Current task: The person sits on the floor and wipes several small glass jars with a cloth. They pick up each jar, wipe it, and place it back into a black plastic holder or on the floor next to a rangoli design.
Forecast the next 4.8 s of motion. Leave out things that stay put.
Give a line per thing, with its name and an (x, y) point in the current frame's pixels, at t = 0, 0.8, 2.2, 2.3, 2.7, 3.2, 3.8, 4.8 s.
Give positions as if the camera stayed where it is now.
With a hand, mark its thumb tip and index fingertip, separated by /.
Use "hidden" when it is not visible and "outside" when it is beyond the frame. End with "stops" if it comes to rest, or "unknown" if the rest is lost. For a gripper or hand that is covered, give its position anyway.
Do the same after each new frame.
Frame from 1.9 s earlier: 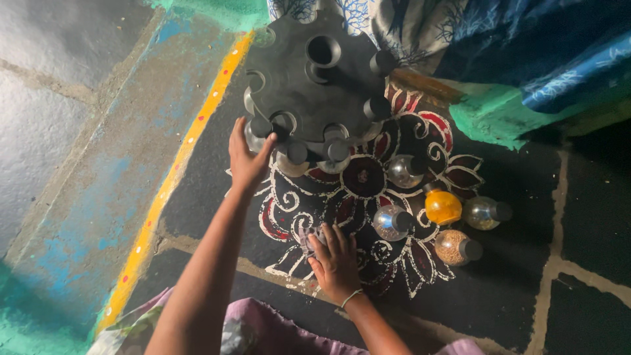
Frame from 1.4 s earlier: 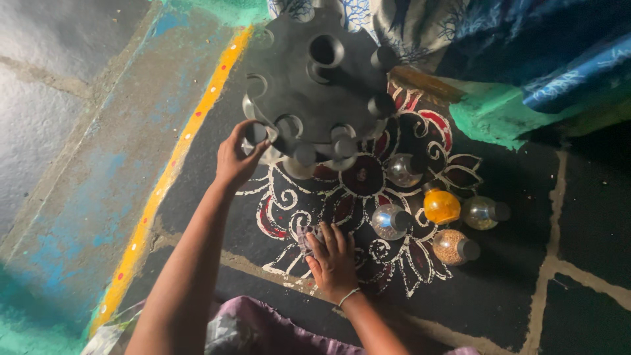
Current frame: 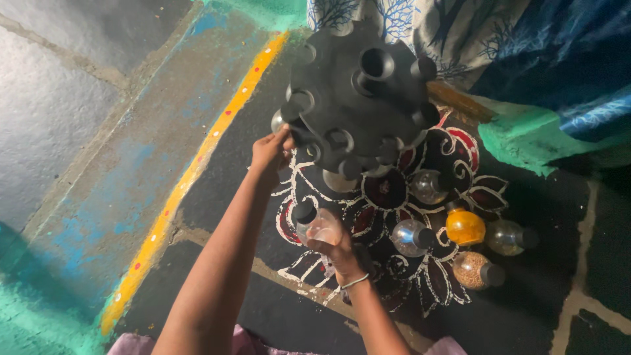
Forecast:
black plastic jar holder: (361, 99) (373, 111) (358, 110) (360, 113) (363, 111) (364, 109) (377, 109) (377, 109)
grey-purple cloth: (331, 264) (331, 264) (331, 264) (348, 260) (353, 254) (356, 253) (415, 232) (501, 241)
clear round jar with black lid: (317, 224) (342, 196) (324, 183) (324, 183) (321, 182) (300, 158) (319, 163) (319, 163)
left hand: (286, 126)/(290, 140) (321, 168)/(328, 184) (309, 159)/(309, 166) (300, 157)/(303, 165) (315, 173)/(288, 169) (296, 141)/(281, 145) (346, 190)/(345, 195) (444, 268)/(426, 223)
right hand: (308, 243)/(319, 209) (336, 212)/(337, 188) (336, 234)/(350, 210) (334, 261)/(346, 232) (344, 291)/(346, 243) (366, 280)/(360, 249) (407, 237)/(425, 212) (526, 238)/(523, 236)

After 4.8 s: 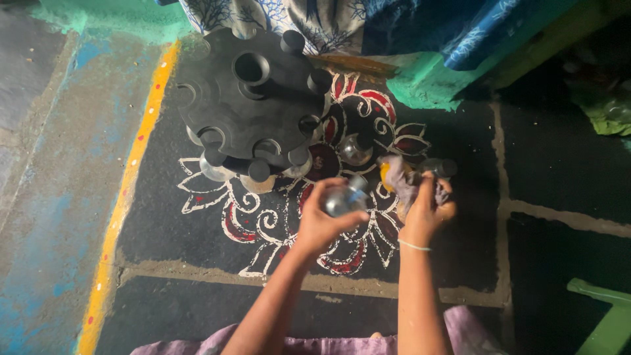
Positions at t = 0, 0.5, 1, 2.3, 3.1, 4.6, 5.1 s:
grey-purple cloth: (402, 180) (353, 221) (344, 181) (404, 218) (346, 216) (344, 193) (315, 204)
bluish round jar with black lid: (345, 200) (342, 207) (320, 190) (329, 195) (339, 202) (333, 215) (309, 201)
left hand: (363, 220)/(343, 187) (343, 195)/(337, 193) (329, 181)/(317, 176) (300, 174)/(332, 171) (333, 192)/(328, 183) (329, 184)/(330, 192) (299, 175)/(312, 186)
right hand: (422, 171)/(421, 170) (364, 189)/(344, 186) (336, 207)/(339, 186) (429, 179)/(416, 183) (364, 180)/(346, 176) (355, 179)/(342, 165) (319, 218)/(320, 195)

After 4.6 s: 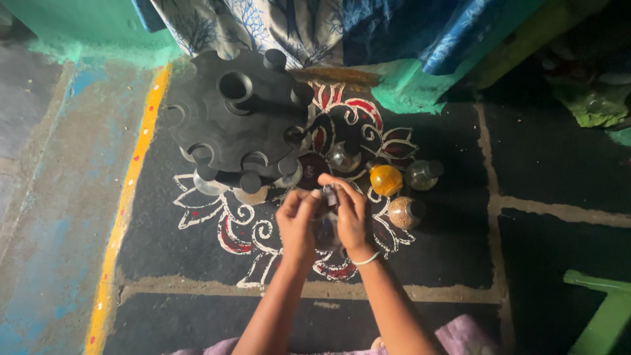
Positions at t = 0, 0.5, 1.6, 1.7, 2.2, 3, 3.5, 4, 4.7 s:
grey-purple cloth: (331, 200) (302, 212) (336, 192) (331, 189) (305, 192) (328, 209) (328, 196) (316, 189) (311, 181)
bluish round jar with black lid: (323, 222) (299, 209) (322, 214) (310, 209) (302, 215) (320, 219) (305, 210) (314, 222) (316, 225)
left hand: (315, 192)/(317, 199) (286, 185)/(300, 194) (295, 196)/(302, 192) (276, 194)/(299, 195) (278, 192)/(299, 193) (297, 195)/(310, 202) (274, 199)/(301, 195) (289, 194)/(313, 198) (283, 187)/(309, 185)
right hand: (339, 185)/(326, 173) (304, 226)/(305, 203) (349, 186)/(344, 180) (339, 197)/(340, 183) (327, 197)/(316, 173) (336, 188)/(321, 193) (329, 208)/(336, 187) (327, 180)/(310, 180) (329, 186)/(319, 189)

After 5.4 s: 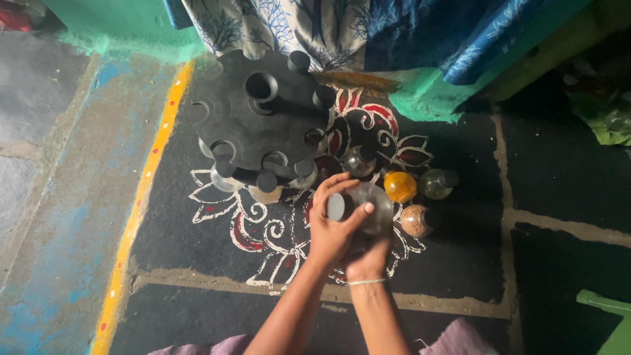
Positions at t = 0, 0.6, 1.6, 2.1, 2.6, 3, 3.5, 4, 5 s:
grey-purple cloth: (373, 222) (335, 218) (326, 215) (323, 216) (323, 221) (371, 199) (313, 207) (328, 205) (332, 202)
bluish round jar with black lid: (359, 208) (317, 211) (321, 219) (318, 214) (315, 210) (337, 218) (333, 224) stops
left hand: (371, 210)/(356, 186) (303, 192)/(314, 187) (307, 193)/(323, 197) (282, 196)/(323, 203) (292, 191)/(312, 190) (359, 210)/(333, 188) (334, 226)/(331, 215) (342, 232)/(330, 211) (343, 228)/(331, 208)
right hand: (383, 211)/(363, 197) (316, 237)/(338, 215) (322, 234)/(338, 210) (325, 227)/(323, 224) (323, 231)/(328, 221) (370, 197)/(371, 195) (315, 211)/(323, 196) (327, 192)/(325, 198) (333, 206)/(338, 201)

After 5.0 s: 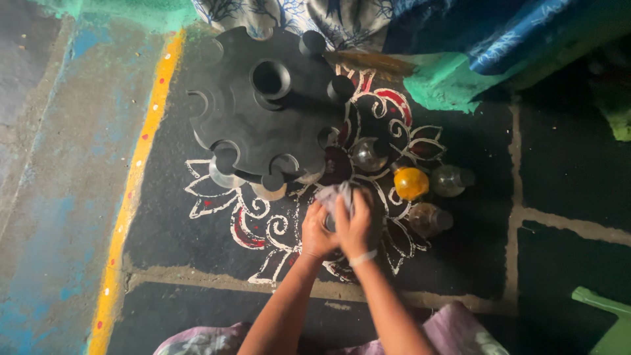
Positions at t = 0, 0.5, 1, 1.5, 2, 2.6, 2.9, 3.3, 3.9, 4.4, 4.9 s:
grey-purple cloth: (336, 198) (327, 199) (350, 200) (337, 202) (375, 231) (377, 226) (336, 234) (335, 230) (331, 223) (328, 231) (328, 233)
right hand: (338, 202)/(342, 196) (325, 194)/(330, 196) (352, 200)/(354, 193) (339, 205)/(339, 201) (386, 222)/(395, 220) (388, 217)/(386, 210) (343, 238)/(341, 224) (342, 237)/(340, 224) (342, 237)/(332, 221) (333, 241)/(325, 224) (340, 244)/(331, 225)

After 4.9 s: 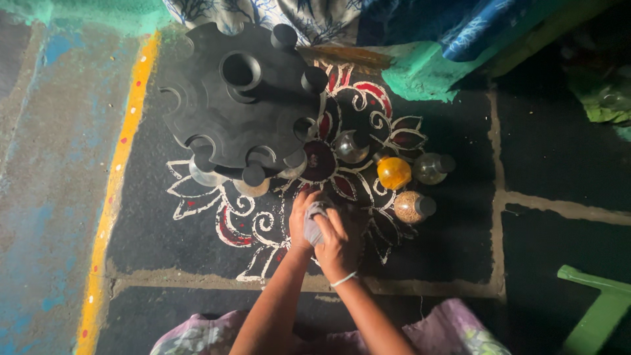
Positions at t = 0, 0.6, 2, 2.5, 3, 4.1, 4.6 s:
grey-purple cloth: (314, 222) (315, 209) (314, 225) (340, 215) (309, 213) (305, 206) (299, 208)
left hand: (325, 208)/(322, 193) (326, 209)/(318, 196) (322, 207)/(321, 192) (335, 218)/(325, 199) (293, 187)/(304, 182) (290, 180)/(298, 190) (283, 175)/(287, 186)
right hand: (327, 233)/(316, 213) (325, 218)/(317, 199) (308, 243)/(319, 216) (356, 185)/(355, 185) (299, 237)/(313, 211) (308, 225)/(311, 202) (293, 246)/(303, 219)

